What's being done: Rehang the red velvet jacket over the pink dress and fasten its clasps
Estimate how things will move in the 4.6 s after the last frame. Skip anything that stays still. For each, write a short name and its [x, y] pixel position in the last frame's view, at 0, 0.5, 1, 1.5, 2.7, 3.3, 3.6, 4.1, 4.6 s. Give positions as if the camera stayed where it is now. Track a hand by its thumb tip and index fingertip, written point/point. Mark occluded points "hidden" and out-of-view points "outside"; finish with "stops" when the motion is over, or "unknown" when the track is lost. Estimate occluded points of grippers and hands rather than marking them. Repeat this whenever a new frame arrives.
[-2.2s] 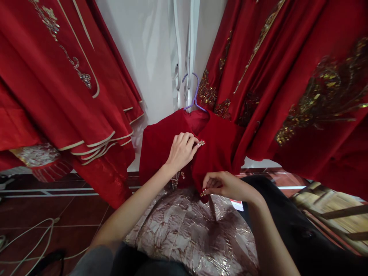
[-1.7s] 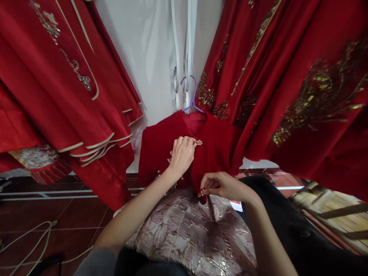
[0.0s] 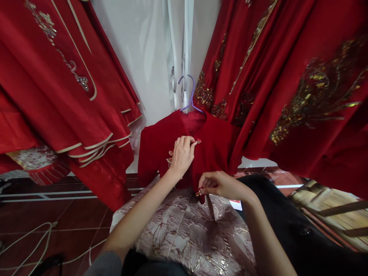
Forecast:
red velvet jacket: [198, 156] [196, 156] [191, 160] [186, 129] [184, 133] [185, 133] [184, 133] [144, 151] [141, 163]
pink brocade dress: [187, 225] [187, 225] [187, 225] [187, 225] [184, 207] stops
left hand: [195, 143]/[194, 143] [191, 132]/[179, 121] [168, 138]/[168, 136] [147, 112]/[148, 109] [144, 124]/[143, 123] [144, 124]/[142, 123] [144, 124]/[143, 123] [136, 122]/[134, 121] [135, 146]/[136, 147]
right hand: [200, 193]/[200, 190] [198, 176]/[196, 172] [187, 141]/[203, 128] [209, 125]/[224, 112] [238, 139]/[229, 134] [234, 143]/[236, 135] [247, 137]/[236, 133] [225, 139]/[220, 125] [226, 132]/[219, 121]

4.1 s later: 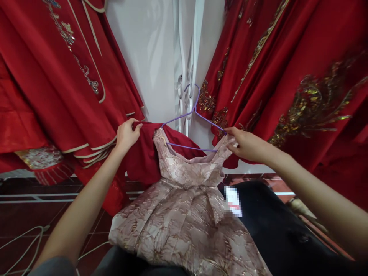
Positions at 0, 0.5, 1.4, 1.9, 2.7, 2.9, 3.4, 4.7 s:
red velvet jacket: [148, 153] [146, 165] [151, 162] [142, 169] [167, 176] [164, 181] [164, 184] [139, 169]
pink brocade dress: [187, 209] [189, 209] [190, 209] [187, 213] [190, 217] [191, 217] [190, 219] [188, 209]
left hand: [142, 125]/[141, 124] [141, 149]/[142, 149] [160, 129]/[158, 128] [141, 139]/[137, 141] [192, 157]/[196, 159] [188, 159]/[189, 161] [190, 164]/[192, 166] [143, 143]/[139, 143]
right hand: [228, 145]/[223, 131] [229, 138]/[223, 128] [237, 134]/[235, 133] [242, 161]/[241, 163] [246, 147]/[244, 147] [259, 146]/[260, 146] [252, 141]/[252, 141] [231, 128]/[229, 126]

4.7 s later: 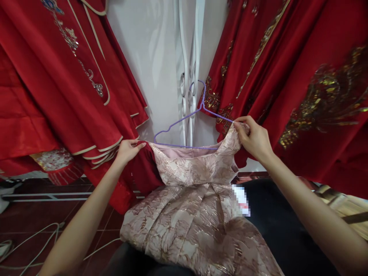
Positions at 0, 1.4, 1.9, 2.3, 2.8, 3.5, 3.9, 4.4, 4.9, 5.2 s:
red velvet jacket: [144, 169] [150, 166] [156, 164] [159, 163] [141, 163] [161, 136] [172, 129] [180, 133] [194, 137] [199, 139]
left hand: [147, 144]/[143, 144] [159, 138]/[158, 137] [166, 135]/[166, 131] [165, 135]/[165, 135] [132, 140]/[132, 138] [162, 108]/[159, 108] [171, 99]/[167, 101] [158, 97]/[155, 97] [149, 121]/[149, 120] [156, 129]/[156, 126]
right hand: [236, 125]/[234, 123] [236, 126]/[234, 124] [233, 127]/[233, 125] [234, 125]/[234, 124] [233, 126]/[232, 125] [229, 127]/[227, 127] [220, 138]/[220, 134] [206, 135]/[206, 130] [247, 126]/[237, 122] [266, 128]/[258, 124]

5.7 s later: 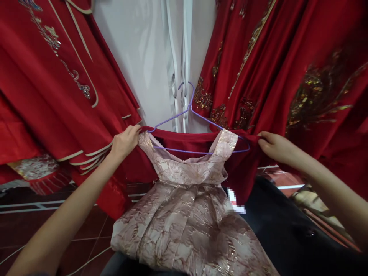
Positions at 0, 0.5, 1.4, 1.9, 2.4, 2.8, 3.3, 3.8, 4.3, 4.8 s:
red velvet jacket: [194, 143] [189, 142] [191, 162] [191, 163] [191, 163] [191, 162] [192, 161] [193, 159] [195, 156] [192, 159]
left hand: [138, 133]/[139, 128] [164, 128]/[161, 130] [182, 152]/[181, 142] [185, 152]/[185, 151] [189, 153]/[187, 152] [188, 151]/[189, 151] [190, 149]/[190, 149] [183, 153]/[183, 153] [193, 163]/[199, 158] [173, 164]/[167, 162]
right hand: [257, 141]/[257, 144] [216, 142]/[217, 142] [194, 155]/[199, 146] [192, 150]/[191, 147] [192, 149]/[189, 143] [192, 149]/[190, 142] [194, 149]/[189, 140] [190, 172]/[194, 161] [216, 165]/[215, 159] [199, 186]/[200, 181]

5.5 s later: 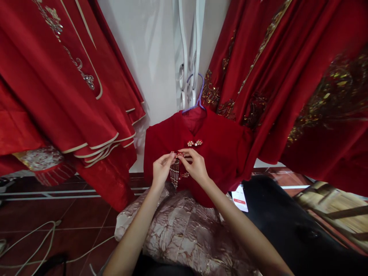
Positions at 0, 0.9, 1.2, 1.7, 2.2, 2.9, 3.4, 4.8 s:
left hand: [175, 155]/[175, 154] [176, 177]/[174, 174] [182, 183]/[179, 178] [185, 178]/[182, 176] [186, 179]/[184, 176] [187, 181]/[185, 178] [175, 181]/[176, 177] [175, 158]/[175, 158]
right hand: [180, 156]/[178, 152] [193, 172]/[190, 170] [188, 177]/[189, 176] [193, 173]/[194, 171] [192, 176]/[189, 173] [190, 178]/[187, 175] [197, 171]/[194, 168] [197, 188]/[195, 185]

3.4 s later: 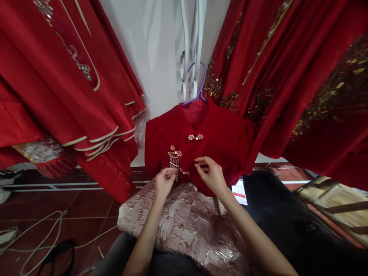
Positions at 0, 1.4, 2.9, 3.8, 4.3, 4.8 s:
red velvet jacket: [198, 151] [199, 153] [204, 152] [199, 162] [196, 122] [193, 128]
pink brocade dress: [189, 218] [189, 218] [189, 218] [189, 218] [189, 218] [191, 200]
left hand: [175, 174]/[176, 171] [176, 152]/[176, 152] [199, 140]/[199, 137] [164, 134]/[167, 128] [146, 106]/[153, 101] [137, 114]/[133, 113]
right hand: [197, 165]/[195, 162] [197, 182]/[195, 178] [213, 186]/[212, 183] [193, 145]/[211, 127] [219, 115]/[248, 91] [227, 125]/[231, 127]

